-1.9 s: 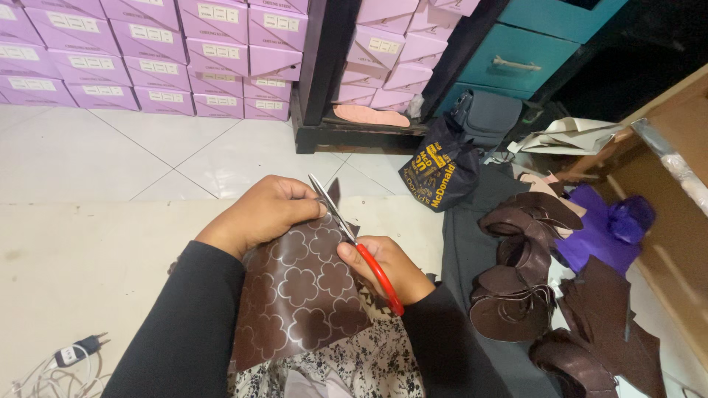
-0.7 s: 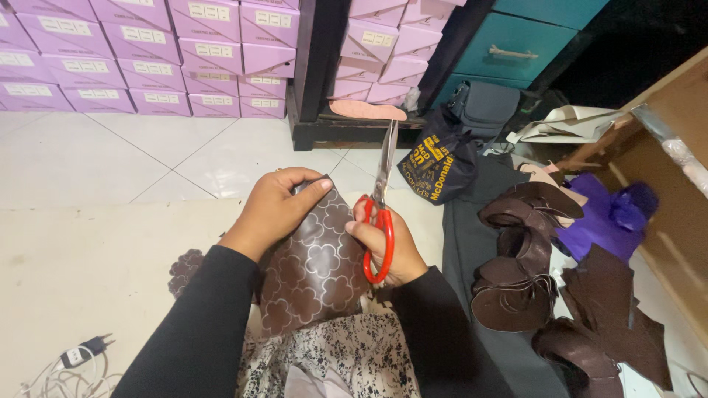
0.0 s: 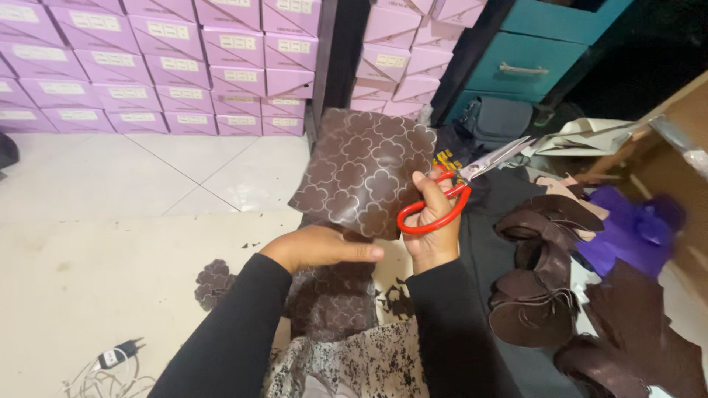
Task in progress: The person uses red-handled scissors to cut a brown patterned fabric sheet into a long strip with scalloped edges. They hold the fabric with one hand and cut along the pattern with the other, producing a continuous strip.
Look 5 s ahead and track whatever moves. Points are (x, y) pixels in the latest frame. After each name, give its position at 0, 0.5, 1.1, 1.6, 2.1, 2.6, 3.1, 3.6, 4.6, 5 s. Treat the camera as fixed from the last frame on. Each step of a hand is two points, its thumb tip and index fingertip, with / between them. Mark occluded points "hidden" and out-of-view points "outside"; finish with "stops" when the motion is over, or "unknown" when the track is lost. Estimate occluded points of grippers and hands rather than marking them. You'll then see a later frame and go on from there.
red-handled scissors: (456, 186) (458, 170) (451, 174) (462, 167) (442, 182) (439, 182) (438, 196) (368, 238) (373, 234) (374, 232)
brown flower-patterned fabric sheet: (365, 171) (361, 157) (352, 169) (358, 164) (372, 176) (366, 156) (342, 142) (284, 133) (296, 130) (290, 130)
left hand: (376, 256)/(366, 249) (382, 238)/(383, 225) (278, 309)/(274, 305) (349, 247)/(353, 220) (355, 196)/(351, 181) (348, 179)/(352, 181) (341, 193)/(339, 181) (314, 175)/(310, 164) (331, 179)/(336, 168) (329, 179)/(336, 176)
right hand: (420, 179)/(438, 175) (417, 169)/(434, 166) (405, 174)/(423, 171) (413, 171)/(432, 168) (405, 182)/(422, 182) (405, 186)/(422, 186) (399, 199)/(415, 198) (350, 234)/(357, 254) (352, 230)/(354, 241) (357, 225)/(358, 245)

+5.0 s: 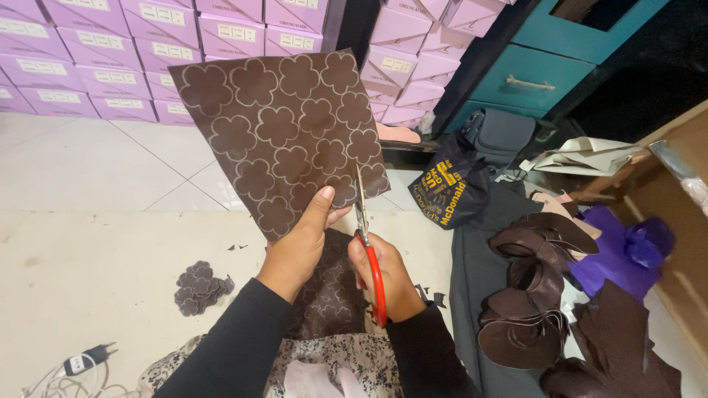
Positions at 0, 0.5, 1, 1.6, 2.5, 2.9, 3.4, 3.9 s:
brown flower-patterned fabric sheet: (288, 135) (289, 133) (290, 134) (319, 133) (305, 130) (318, 135) (314, 139) (321, 141)
left hand: (326, 191)/(334, 185) (326, 187)/(333, 180) (324, 187)/(329, 175) (335, 198)/(333, 189) (331, 195)/(331, 188) (341, 200)/(338, 199) stops

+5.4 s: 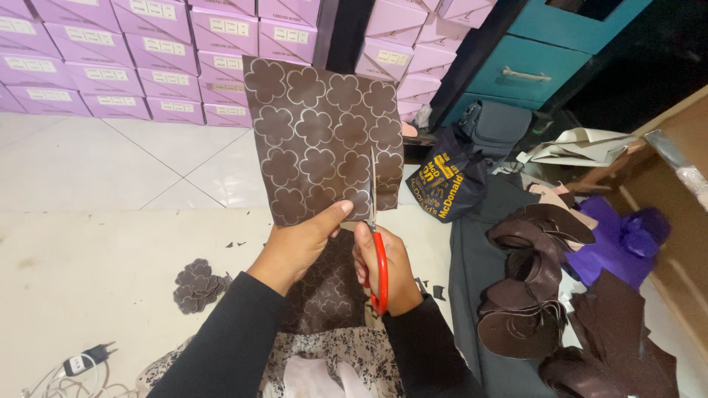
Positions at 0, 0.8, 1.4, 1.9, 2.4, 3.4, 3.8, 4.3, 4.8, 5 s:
red-handled scissors: (376, 232) (378, 233) (379, 231) (381, 229) (388, 232) (409, 229) (367, 250) (363, 250) stops
brown flower-patterned fabric sheet: (324, 138) (343, 145) (337, 148) (333, 149) (345, 150) (358, 163) (329, 195) (327, 205) stops
left hand: (348, 203)/(343, 201) (351, 212)/(350, 212) (351, 211)/(351, 211) (353, 210)/(352, 211) (353, 219)/(352, 216) (266, 243)/(312, 146) (323, 188)/(317, 169) (324, 191)/(325, 180) (329, 195)/(331, 186) (326, 194)/(326, 186)
right hand: (361, 227)/(358, 252) (373, 222)/(357, 248) (369, 220)/(362, 251) (368, 220)/(364, 253) (381, 220)/(368, 249) (392, 225)/(394, 247) (350, 252)/(357, 268) (351, 250)/(359, 276) (351, 247)/(359, 275) (347, 246)/(356, 273)

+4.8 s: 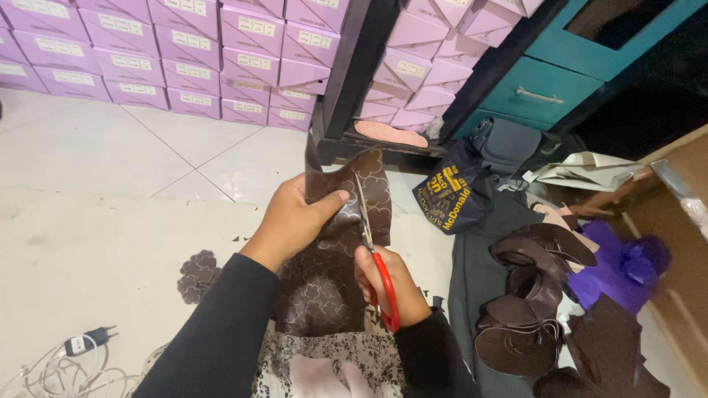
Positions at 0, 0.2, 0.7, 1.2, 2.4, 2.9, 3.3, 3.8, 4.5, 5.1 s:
left hand: (344, 196)/(346, 188) (341, 195)/(342, 187) (337, 206)/(336, 187) (339, 196)/(341, 192) (337, 190)/(342, 188) (326, 182)/(328, 174) (338, 188)/(335, 180) (337, 186)/(333, 179) (349, 196)/(345, 183) (349, 199)/(346, 189)
right hand: (361, 249)/(366, 278) (357, 248)/(364, 276) (360, 257)/(357, 281) (356, 247)/(357, 272) (350, 244)/(357, 275) (349, 246)/(357, 276) (352, 246)/(351, 276) (352, 243)/(356, 274) (354, 240)/(352, 268) (364, 245)/(343, 262)

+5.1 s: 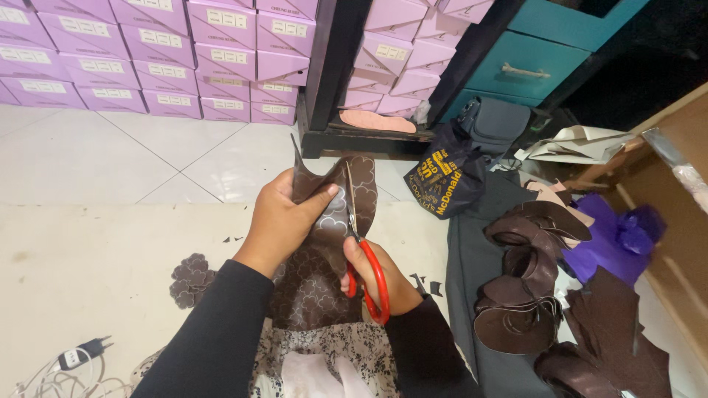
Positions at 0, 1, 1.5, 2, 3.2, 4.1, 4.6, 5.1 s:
left hand: (333, 191)/(329, 181) (334, 191)/(330, 182) (328, 185)/(326, 177) (328, 183)/(326, 177) (336, 192)/(336, 185) (333, 189)/(335, 183) (339, 195)/(344, 189) (338, 195)/(342, 190)
right hand: (352, 238)/(333, 256) (352, 240)/(334, 259) (346, 236)/(344, 266) (343, 234)/(346, 265) (355, 234)/(355, 266) (353, 230)/(344, 261) (361, 226)/(341, 257) (357, 224)/(328, 239)

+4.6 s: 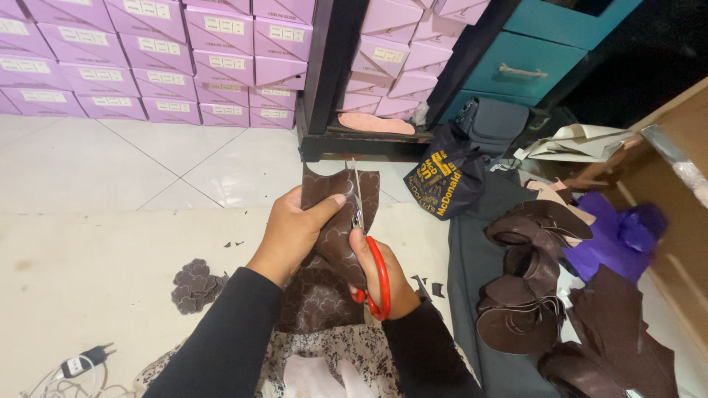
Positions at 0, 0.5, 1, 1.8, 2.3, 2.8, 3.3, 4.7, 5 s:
red-handled scissors: (365, 239) (365, 237) (367, 235) (387, 231) (413, 219) (405, 218) (359, 243) (364, 240) (364, 239)
brown flower-patterned fabric sheet: (337, 219) (336, 219) (337, 222) (334, 232) (352, 212) (346, 176) (277, 132) (301, 128) (300, 127)
left hand: (338, 198)/(343, 193) (337, 199)/(341, 193) (340, 202)/(344, 196) (341, 204)/(343, 197) (331, 208)/(341, 198) (334, 207)/(337, 211) (305, 183)/(300, 169) (318, 185)/(322, 173) (318, 185)/(321, 170)
right hand: (360, 229)/(341, 261) (356, 227)/(328, 242) (357, 228)/(356, 264) (382, 215)/(364, 240) (373, 222)/(378, 197) (374, 219)/(381, 226) (338, 245)/(346, 260) (352, 238)/(357, 265) (353, 238)/(359, 265)

